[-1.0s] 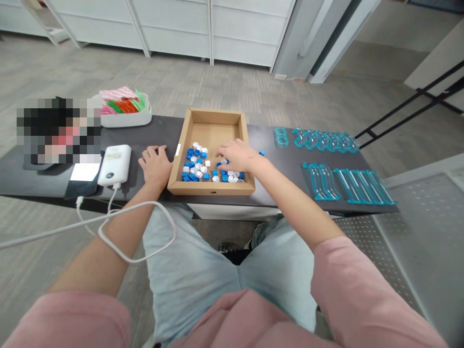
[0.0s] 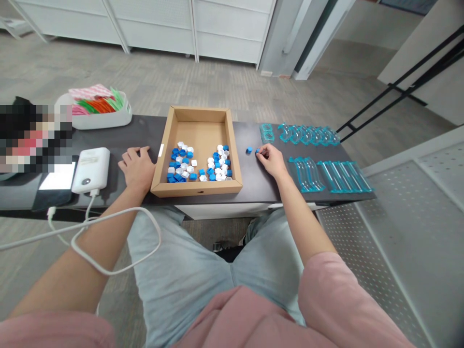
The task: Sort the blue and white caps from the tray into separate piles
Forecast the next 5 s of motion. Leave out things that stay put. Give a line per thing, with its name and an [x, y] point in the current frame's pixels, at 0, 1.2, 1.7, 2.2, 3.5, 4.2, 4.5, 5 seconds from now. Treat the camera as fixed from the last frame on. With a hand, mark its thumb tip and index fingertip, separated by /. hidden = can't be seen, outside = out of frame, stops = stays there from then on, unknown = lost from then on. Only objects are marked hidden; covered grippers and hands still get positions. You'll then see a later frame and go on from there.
blue cap: hidden hidden [212, 153] [271, 125] [258, 150] stops
right hand: [256, 155]/[259, 154] [215, 154]/[214, 153] [212, 157]/[209, 155] [262, 127]/[264, 122] [257, 154]/[255, 147] [254, 152]/[254, 148] stops

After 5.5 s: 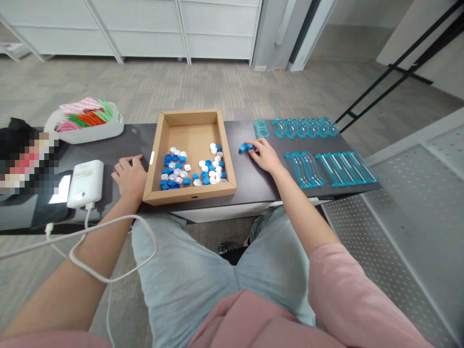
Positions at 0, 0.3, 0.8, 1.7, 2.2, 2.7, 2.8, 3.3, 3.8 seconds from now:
blue cap: hidden hidden hidden hidden hidden [206, 157] [204, 151] [256, 152] [249, 155]
right hand: [249, 151]/[244, 143] [247, 150]/[242, 144] [248, 150]/[243, 144] [248, 150]/[246, 141] [229, 150]/[226, 146] [201, 162]/[202, 160] [201, 153]/[198, 152] [252, 153]/[256, 151] [248, 157]/[248, 156]

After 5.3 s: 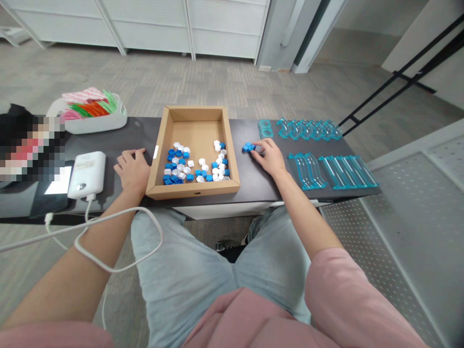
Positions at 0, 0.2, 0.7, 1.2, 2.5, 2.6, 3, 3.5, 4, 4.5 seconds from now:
blue cap: hidden hidden hidden hidden [251, 122] [261, 139] [258, 153] [257, 152] stops
right hand: [250, 151]/[250, 146] [251, 151]/[250, 146] [252, 152]/[251, 145] [252, 152]/[251, 145] [247, 128]/[252, 123] [258, 143]/[261, 139] [255, 157]/[259, 153] stops

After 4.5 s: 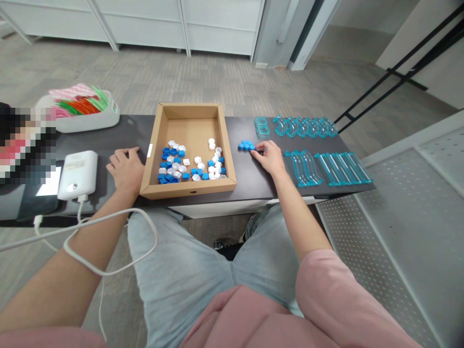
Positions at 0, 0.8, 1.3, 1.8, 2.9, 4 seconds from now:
right hand: [251, 152]/[254, 150] [247, 153]/[252, 142] [238, 151]/[243, 140] [239, 146]/[244, 137] [190, 160]/[194, 159] [246, 181]/[249, 177]

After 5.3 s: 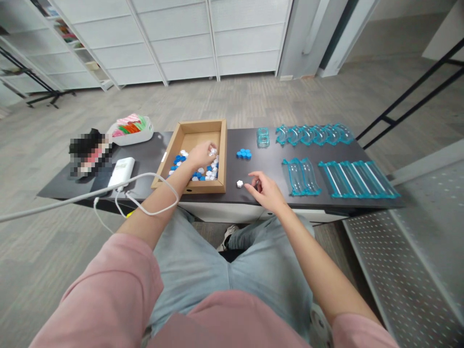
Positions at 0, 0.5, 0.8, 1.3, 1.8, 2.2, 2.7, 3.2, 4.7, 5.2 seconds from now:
white cap: [213, 151] [205, 153] [202, 155] [219, 153] [256, 185] [253, 184] [249, 183] stops
white cap: hidden [207, 155] [207, 155] [207, 155] [207, 155] [207, 155] [207, 155] [207, 155] [242, 152] [256, 181]
left hand: [212, 158]/[215, 150] [208, 156]/[204, 150] [206, 158]/[204, 153] [221, 159]/[222, 152] [255, 188]/[257, 185] [255, 202]/[259, 199] [244, 239]/[248, 236] [250, 244]/[253, 239] [257, 229]/[261, 230] [252, 229]/[256, 230]
right hand: [244, 186]/[246, 178] [245, 186]/[246, 180] [245, 186]/[246, 180] [248, 180]/[252, 173] [262, 169]/[262, 164] [256, 175]/[257, 172] [249, 187]/[248, 181] [245, 186]/[247, 178] [240, 154]/[242, 151] [253, 183]/[257, 180]

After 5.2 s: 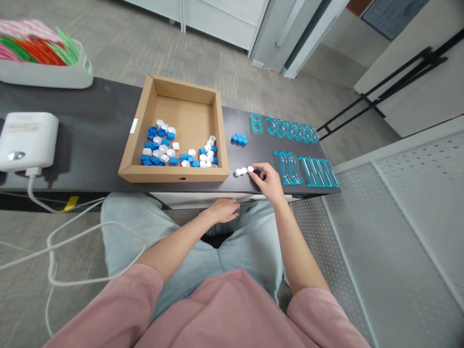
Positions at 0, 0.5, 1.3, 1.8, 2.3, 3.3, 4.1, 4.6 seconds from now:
blue cap: [171, 136] [171, 136] [171, 136] [179, 126] [257, 142] [244, 143] [246, 149] [242, 145]
right hand: [249, 172]/[249, 168] [247, 173]/[249, 167] [179, 139]/[170, 135] [178, 130]/[179, 126] [252, 141]/[253, 140] [233, 143]/[232, 140] [257, 135]/[257, 132] [230, 147]/[237, 132]

